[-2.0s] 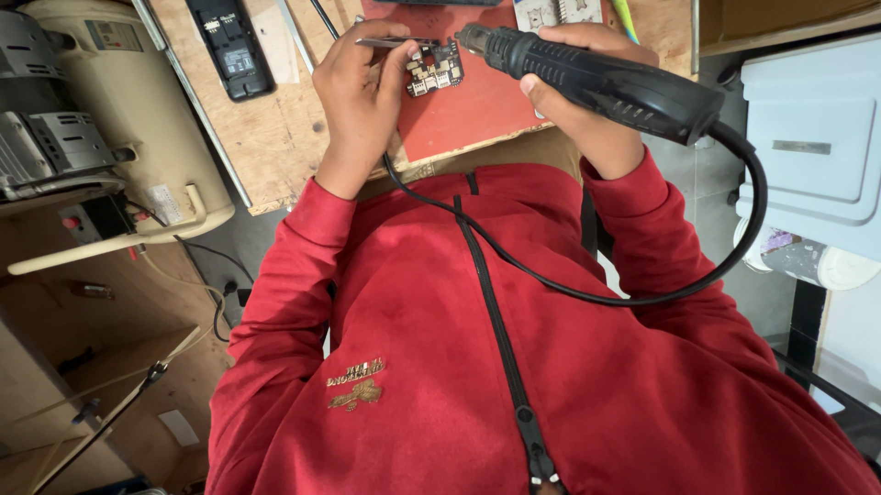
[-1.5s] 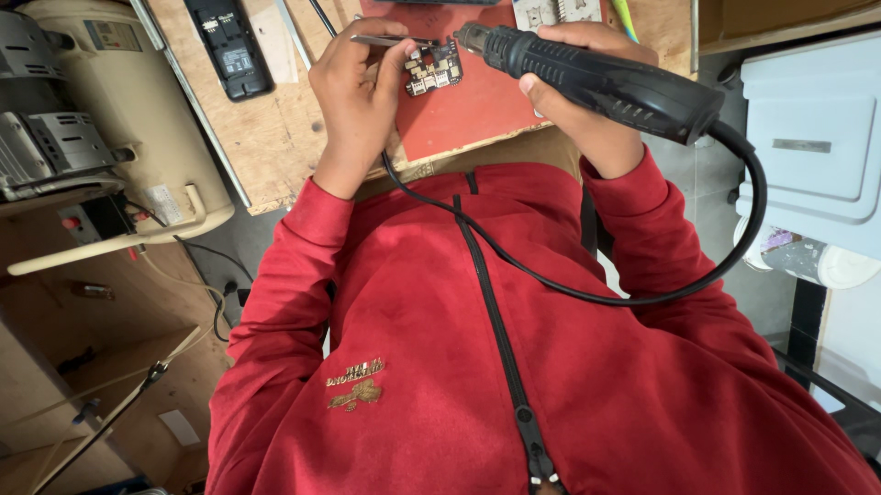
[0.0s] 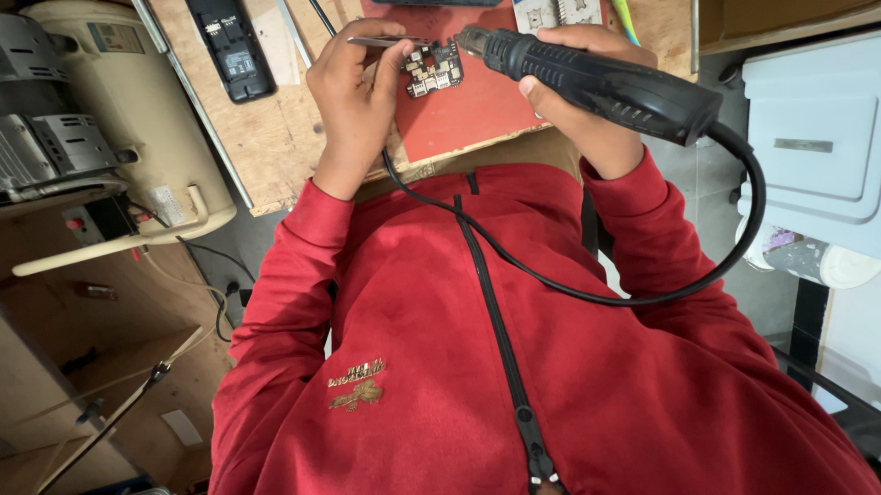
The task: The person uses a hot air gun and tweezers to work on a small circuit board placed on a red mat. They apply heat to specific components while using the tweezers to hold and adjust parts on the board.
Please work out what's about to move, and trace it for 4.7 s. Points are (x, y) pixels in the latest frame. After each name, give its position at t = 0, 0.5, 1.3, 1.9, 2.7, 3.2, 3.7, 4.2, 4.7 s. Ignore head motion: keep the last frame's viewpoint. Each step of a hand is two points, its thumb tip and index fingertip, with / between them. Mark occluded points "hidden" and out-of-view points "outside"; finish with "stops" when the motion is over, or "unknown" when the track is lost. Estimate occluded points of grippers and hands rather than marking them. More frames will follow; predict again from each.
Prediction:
black hot air gun: (597, 83) (597, 83) (632, 64) stops
right hand: (528, 84)/(546, 48) (530, 86)/(545, 48) (560, 55)/(591, 19) (559, 55)/(591, 22) stops

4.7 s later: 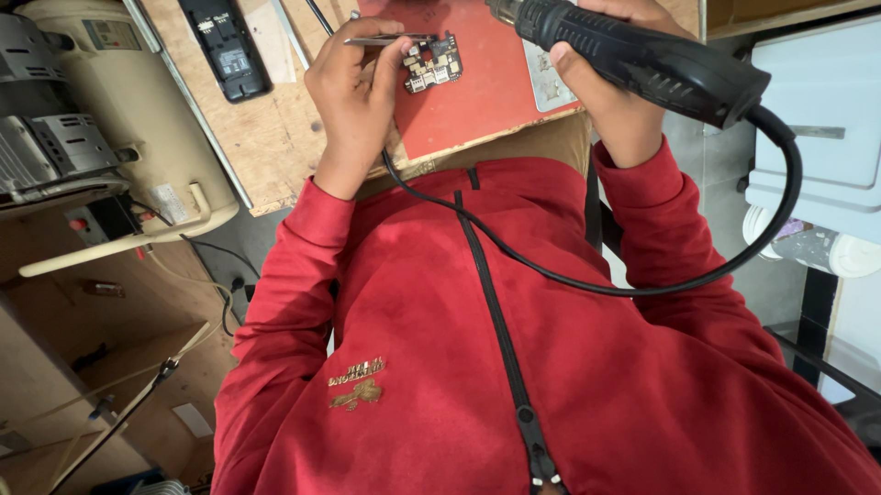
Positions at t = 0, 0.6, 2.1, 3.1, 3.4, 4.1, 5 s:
black hot air gun: (636, 55) (637, 57) (583, 79) (587, 75) (590, 75) (598, 74) (601, 74)
right hand: (560, 48)/(592, 13) (562, 52)/(594, 12) (515, 81)/(535, 45) (519, 75)/(539, 38) (521, 75)/(539, 41) (528, 75)/(547, 38) (529, 74)/(550, 39)

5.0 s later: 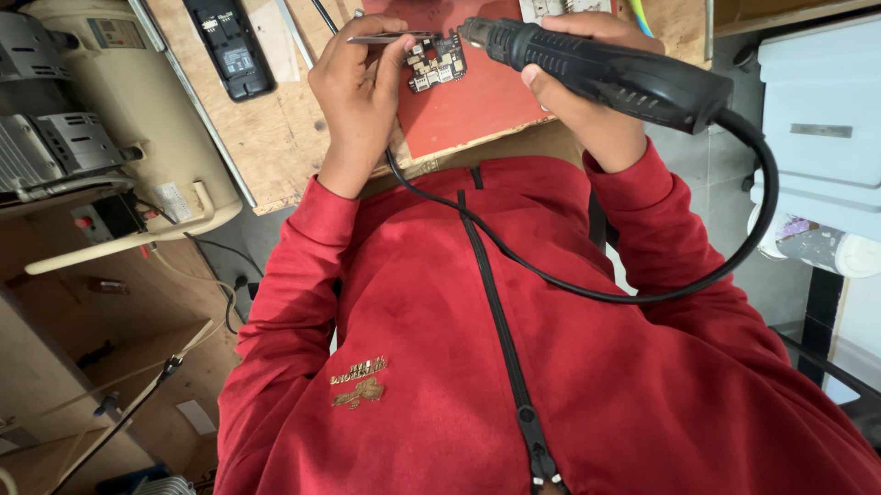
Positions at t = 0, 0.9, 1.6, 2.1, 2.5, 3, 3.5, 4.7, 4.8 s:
black hot air gun: (603, 70) (638, 72) (635, 70) (637, 69) (634, 70) stops
right hand: (530, 70)/(552, 35) (566, 67)/(587, 35) (560, 67)/(582, 38) (563, 66)/(586, 34) stops

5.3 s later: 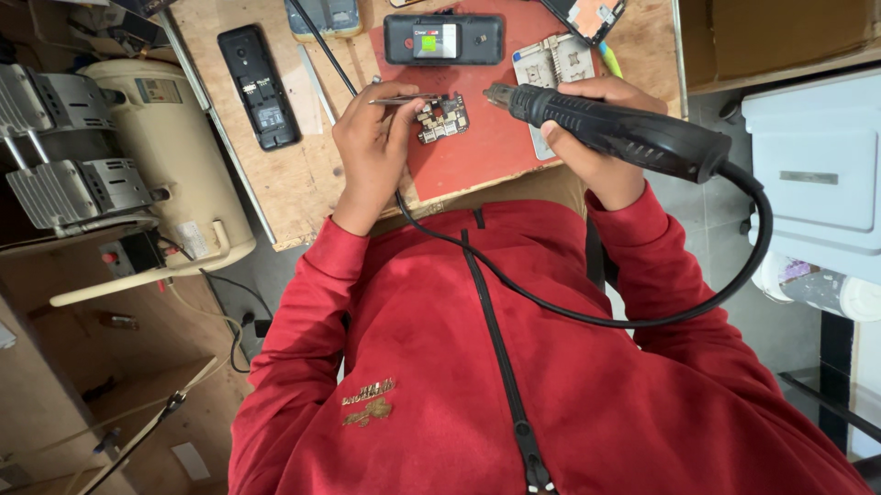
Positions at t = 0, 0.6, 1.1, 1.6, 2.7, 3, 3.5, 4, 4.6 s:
black hot air gun: (610, 129) (611, 128) (611, 128) (570, 132) (562, 129) stops
metal tweezers: (403, 100) (401, 96) (399, 96) (378, 85) (377, 88) (377, 87) (377, 86) (381, 89) (383, 92)
tiny black chip: hidden hidden (442, 89) (422, 91) stops
left hand: (417, 98)/(409, 90) (416, 98)/(406, 88) (412, 94)/(400, 86) (392, 84)/(380, 78) (392, 84)/(381, 79) (392, 83)/(381, 78) (392, 83)/(381, 78) (397, 86)/(386, 81) (398, 88)/(387, 83)
right hand: (549, 125)/(567, 94) (549, 123)/(566, 94) (548, 122)/(565, 93) (517, 136)/(531, 99) (508, 134)/(522, 97) stops

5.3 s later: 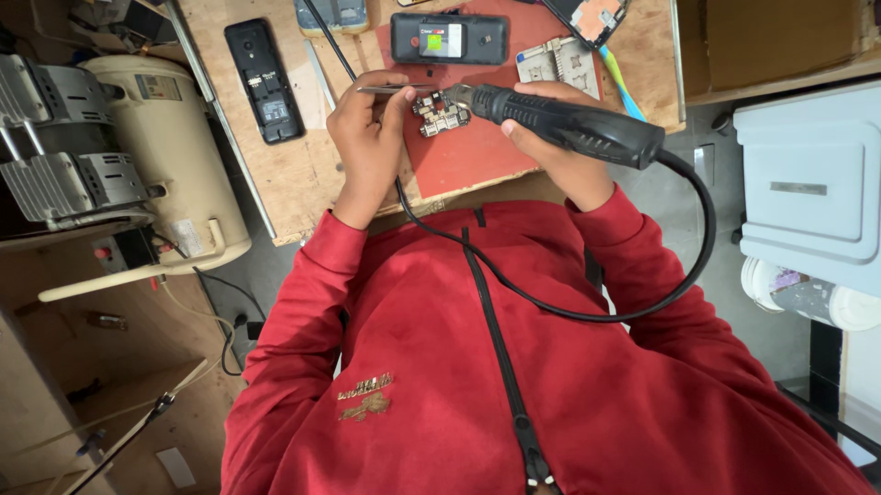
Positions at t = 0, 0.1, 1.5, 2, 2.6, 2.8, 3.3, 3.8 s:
black hot air gun: (559, 122) (559, 123) (590, 127) stops
metal tweezers: (395, 89) (394, 90) (376, 82) (386, 87) (389, 88) (387, 91) (380, 93) (371, 85)
left hand: (407, 88)/(398, 81) (405, 89)/(396, 81) (393, 83)/(383, 77) (397, 89)/(391, 79) (400, 95)/(394, 85) (396, 93)/(391, 89) (391, 91)/(384, 87) (381, 86)/(374, 80)
right hand: (511, 126)/(523, 90) (511, 127)/(523, 91) (532, 127)/(545, 94) (526, 131)/(540, 99) (525, 128)/(535, 101) (525, 129)/(537, 99) (530, 128)/(541, 94) (533, 125)/(545, 97)

